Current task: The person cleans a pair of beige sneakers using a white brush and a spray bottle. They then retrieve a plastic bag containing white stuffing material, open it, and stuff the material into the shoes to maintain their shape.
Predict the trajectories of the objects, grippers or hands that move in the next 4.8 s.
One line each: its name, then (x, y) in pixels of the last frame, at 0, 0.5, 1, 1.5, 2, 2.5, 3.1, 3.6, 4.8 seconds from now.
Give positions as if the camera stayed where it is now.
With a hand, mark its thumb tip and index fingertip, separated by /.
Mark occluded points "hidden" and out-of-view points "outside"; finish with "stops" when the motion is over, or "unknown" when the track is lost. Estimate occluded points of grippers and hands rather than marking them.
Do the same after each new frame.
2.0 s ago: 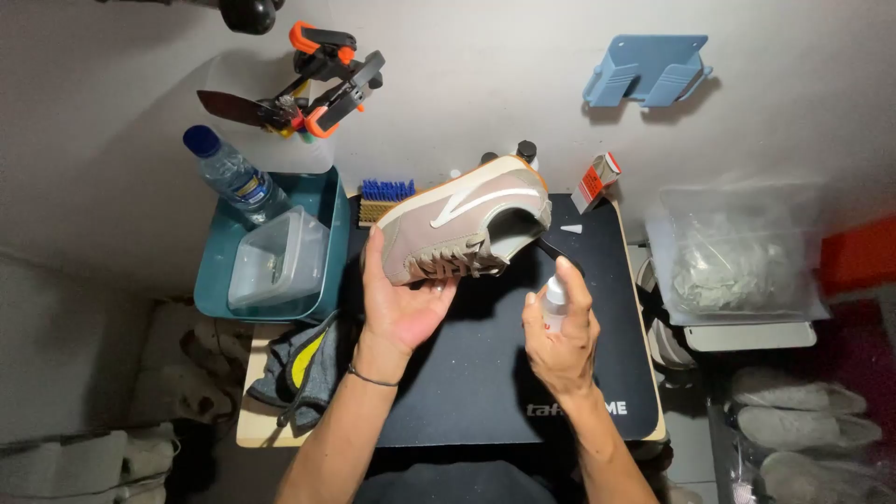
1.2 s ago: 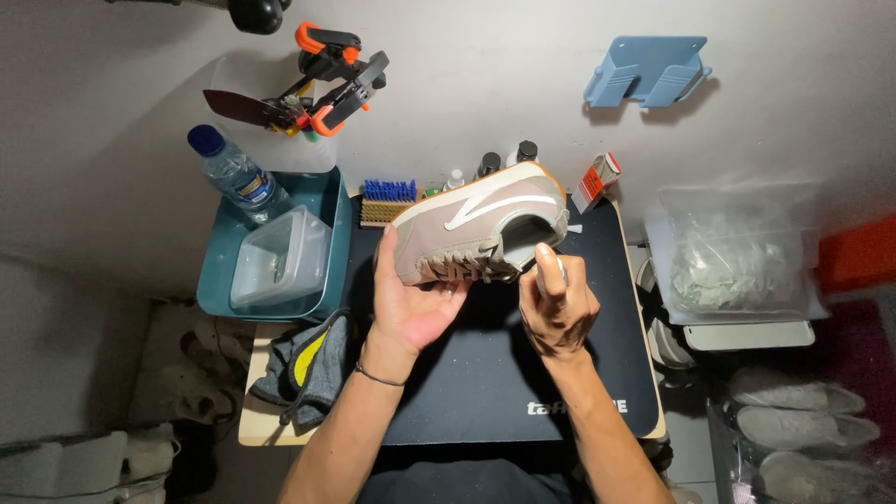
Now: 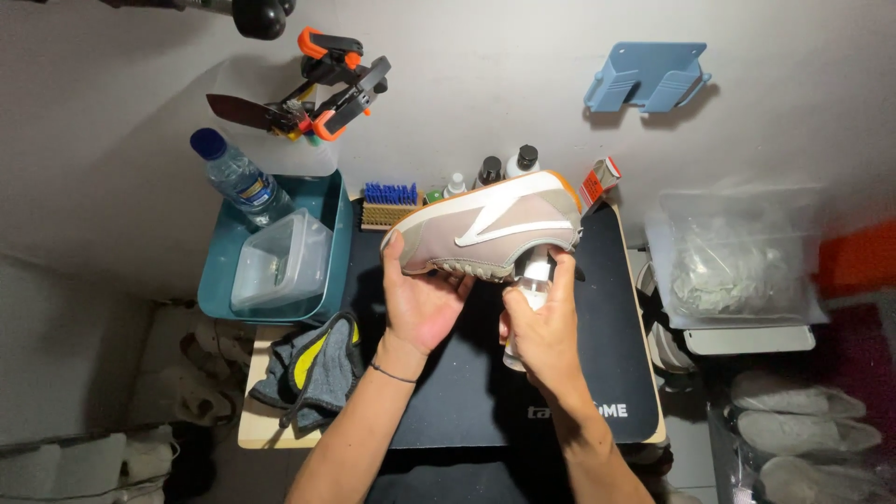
beige sneaker: (484, 230) (486, 235) (456, 298) (442, 334) (442, 335) (442, 329) (442, 329) (446, 329) (538, 325)
clear spray bottle: (528, 305) (523, 313) (594, 328) (536, 285) (524, 278) (558, 209) (559, 195) stops
left hand: (394, 225)/(436, 236) (397, 229)/(438, 237) (462, 247)/(421, 250) (501, 290)/(428, 257) (483, 278)/(430, 271) (403, 276)/(409, 257) (410, 255)/(404, 253) (416, 296)/(419, 290) (520, 314)/(518, 288)
right hand: (512, 295)/(544, 250) (510, 295)/(544, 253) (571, 314)/(576, 259) (529, 285)/(555, 240) (511, 282)/(532, 238) (543, 217)/(566, 187) (544, 233)/(559, 228) (497, 314)/(505, 287) (579, 326)/(586, 328)

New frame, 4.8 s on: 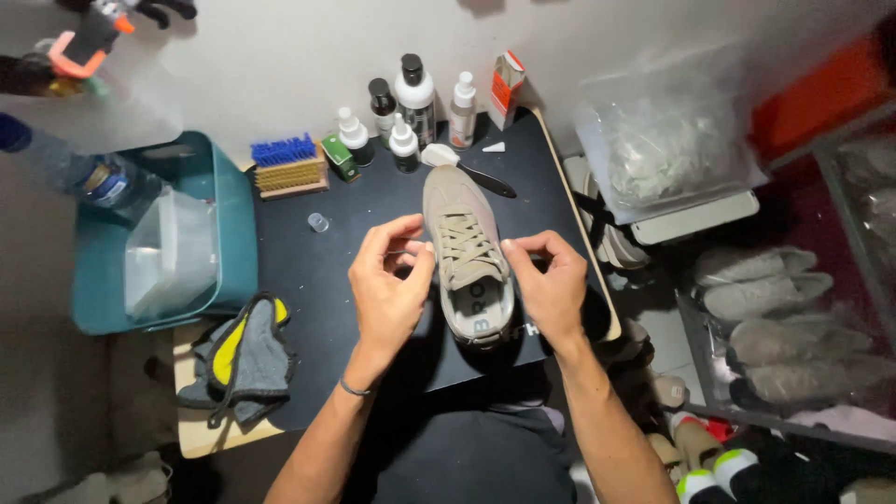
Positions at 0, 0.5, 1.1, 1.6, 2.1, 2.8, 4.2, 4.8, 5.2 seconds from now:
beige sneaker: (468, 255) (471, 273) stops
beige sneaker: (610, 235) (610, 235) (610, 235) (670, 286) (759, 313) (479, 258) (312, 233) (327, 209) (312, 187)
clear spray bottle: (462, 112) (462, 112) (462, 112) (462, 112) (462, 112) (462, 112) (462, 112) (463, 111) (495, 101)
left hand: (426, 246)/(417, 218) (656, 311)/(639, 243) (648, 316)/(641, 280) (645, 321)/(640, 288) (692, 339)/(694, 303) (500, 324)/(421, 228) (203, 215)/(303, 196) (228, 201)/(311, 205) (210, 188)/(298, 193)
right hand: (502, 244)/(509, 245) (652, 251)/(650, 242) (626, 253)/(638, 248) (660, 314)/(674, 317) (735, 360)/(764, 371) (528, 320)/(566, 261) (400, 249)/(353, 200) (440, 127)/(469, 87) (461, 108)/(487, 80)

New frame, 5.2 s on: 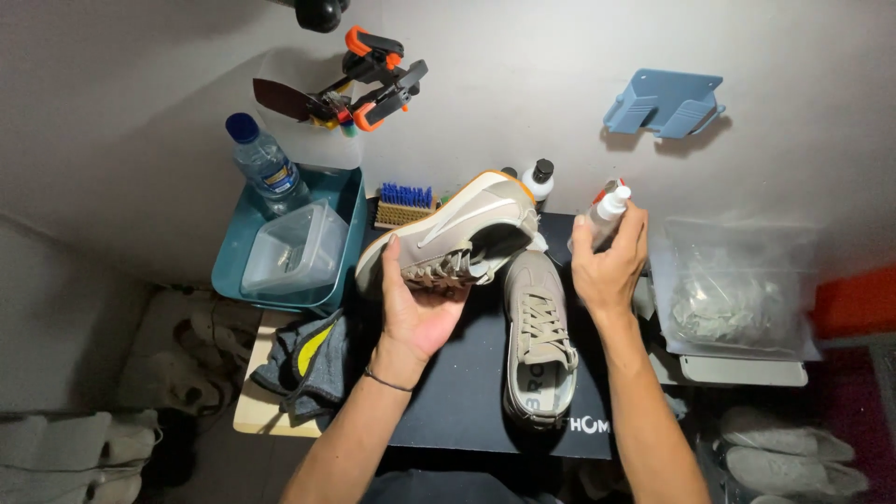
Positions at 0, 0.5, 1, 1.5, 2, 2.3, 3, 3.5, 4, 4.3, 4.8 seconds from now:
beige sneaker: (451, 241) (453, 236) (445, 233) (445, 233) (443, 217) (448, 217) (432, 235) (445, 293) (452, 342) (459, 339) (459, 339)
clear spray bottle: (603, 217) (550, 266) (531, 262) (532, 258) (519, 283) (507, 284) (547, 320) (553, 294) (548, 284) (545, 275) (529, 274)
small clear bottle cap: (412, 262) (412, 262) (412, 262) (412, 262) (412, 262) (412, 262) (412, 262) (412, 262) (412, 262) (425, 255) (450, 239)
left hand: (390, 221)/(434, 240) (394, 232)/(439, 252) (389, 228)/(438, 249) (392, 228)/(438, 248) (392, 210)/(449, 224) (394, 216)/(447, 219) (376, 198)/(431, 216) (473, 247)/(396, 234) (505, 304)/(437, 277) (474, 266)/(419, 265) (447, 237)/(439, 236)
right hand: (585, 218)/(613, 205) (534, 266)/(542, 224) (528, 267)/(511, 232) (529, 259)/(505, 229) (497, 270)/(516, 210) (485, 269)/(507, 221) (521, 356)/(511, 263) (519, 295)/(530, 234) (540, 274)/(551, 223) (538, 274)/(563, 216) (518, 273)/(540, 212)

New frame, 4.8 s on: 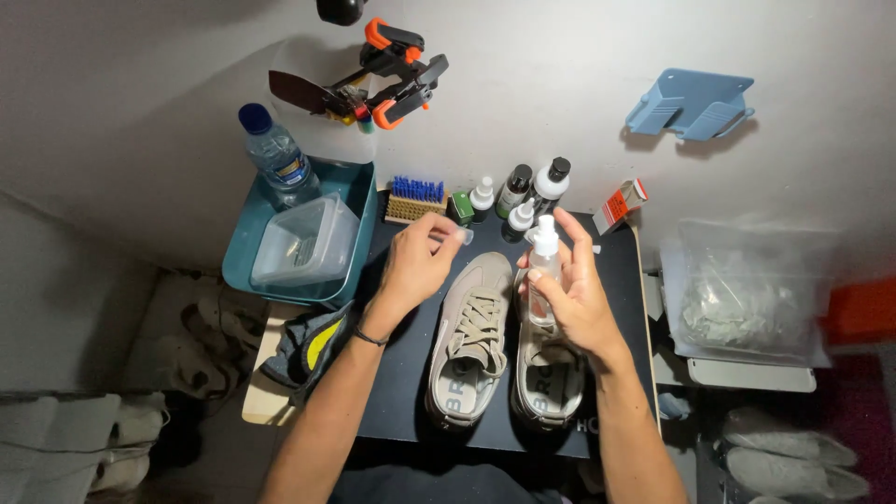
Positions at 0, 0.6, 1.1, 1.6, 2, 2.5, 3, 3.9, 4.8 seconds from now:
beige sneaker: (546, 353) (546, 353) (546, 353) (546, 353) (546, 353) (546, 353) (543, 331) (522, 326) (522, 326)
beige sneaker: (470, 339) (470, 339) (470, 339) (470, 339) (470, 339) (470, 339) (475, 332) (454, 316) (454, 316)
clear spray bottle: (543, 273) (527, 271) (546, 270) (587, 212) (571, 200) stops
small clear bottle cap: (463, 235) (517, 246) (542, 254) (600, 200) (585, 181) stops
clear plastic bag of white stuffing: (739, 300) (739, 300) (739, 300) (739, 300) (739, 300) (739, 300) (739, 300) (739, 300) (765, 294)
left hand: (462, 233)/(454, 232) (529, 242)/(524, 236) (535, 268)/(544, 244) (468, 266)/(474, 247) (464, 273)/(468, 256) (445, 267)/(450, 269) (458, 276)/(455, 258) (549, 288)/(522, 319) (733, 297)/(707, 288)
right hand: (534, 273)/(559, 211) (517, 293)/(543, 215) (527, 273)/(539, 229) (572, 218)/(601, 194) (564, 210)/(599, 193) (599, 273)/(595, 259) (575, 296)/(586, 277) (580, 293)/(579, 321) (796, 305)/(801, 318)

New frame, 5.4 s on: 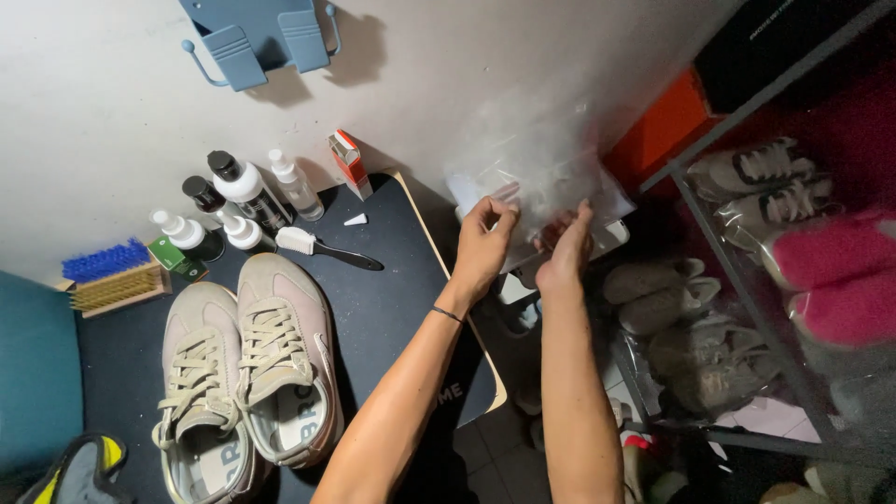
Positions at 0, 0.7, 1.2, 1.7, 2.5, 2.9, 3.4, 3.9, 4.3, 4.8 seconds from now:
beige sneaker: (287, 357) (287, 357) (287, 357) (287, 357) (287, 357) (287, 357) (287, 357) (287, 357) (251, 389) (236, 361)
beige sneaker: (204, 389) (204, 389) (204, 389) (204, 389) (204, 389) (204, 389) (204, 389) (204, 389) (163, 435) outside
clear plastic bag of white stuffing: (538, 189) (534, 204) (577, 202) (605, 279) outside outside outside outside outside outside
left hand: (515, 212)/(513, 220) (496, 248)/(500, 246) (495, 225)/(491, 235) (494, 262)/(530, 266) outside outside outside outside outside outside/(79, 503)
right hand: (584, 197)/(562, 217) (615, 153)/(586, 161) (684, 166)/(658, 180) (842, 310)/(813, 358) outside outside outside (291, 464)/(297, 448) outside/(263, 489) (350, 378)/(341, 369)

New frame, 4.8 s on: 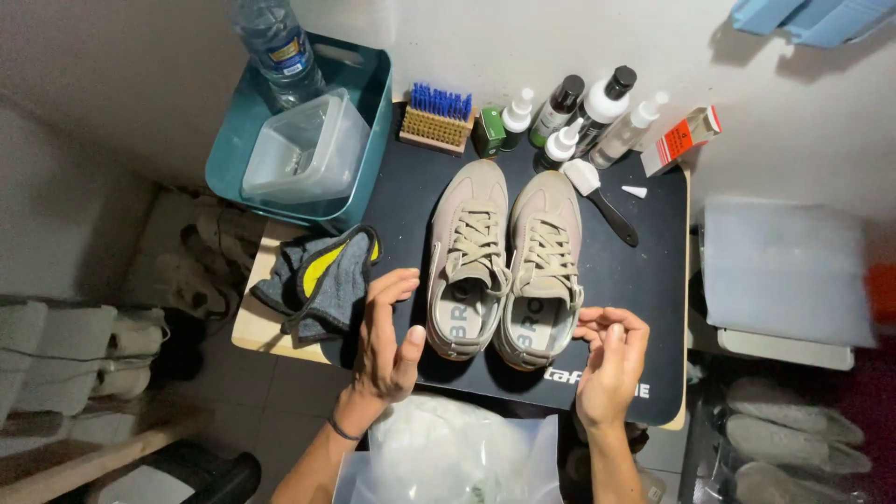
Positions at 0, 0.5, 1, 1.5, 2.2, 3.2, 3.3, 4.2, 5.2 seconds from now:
clear plastic bag of white stuffing: (455, 455) (455, 455) (480, 449) (484, 403) (483, 407) (488, 396) (484, 395) (483, 397) (480, 405)
left hand: (415, 329)/(414, 285) (408, 293)/(414, 265) (403, 300)/(414, 329) (453, 322)/(458, 314) (553, 348)/(522, 361) (539, 319)/(508, 327) (546, 323)/(511, 332) (539, 396)/(508, 369) (556, 380)/(538, 373)
right hand: (618, 328)/(606, 314) (606, 316)/(595, 308) (592, 316)/(580, 322) (687, 335)/(596, 334) (632, 367)/(616, 356) (537, 418)/(555, 403) (546, 401)/(557, 382) (564, 397)/(565, 414) (585, 391)/(568, 397)

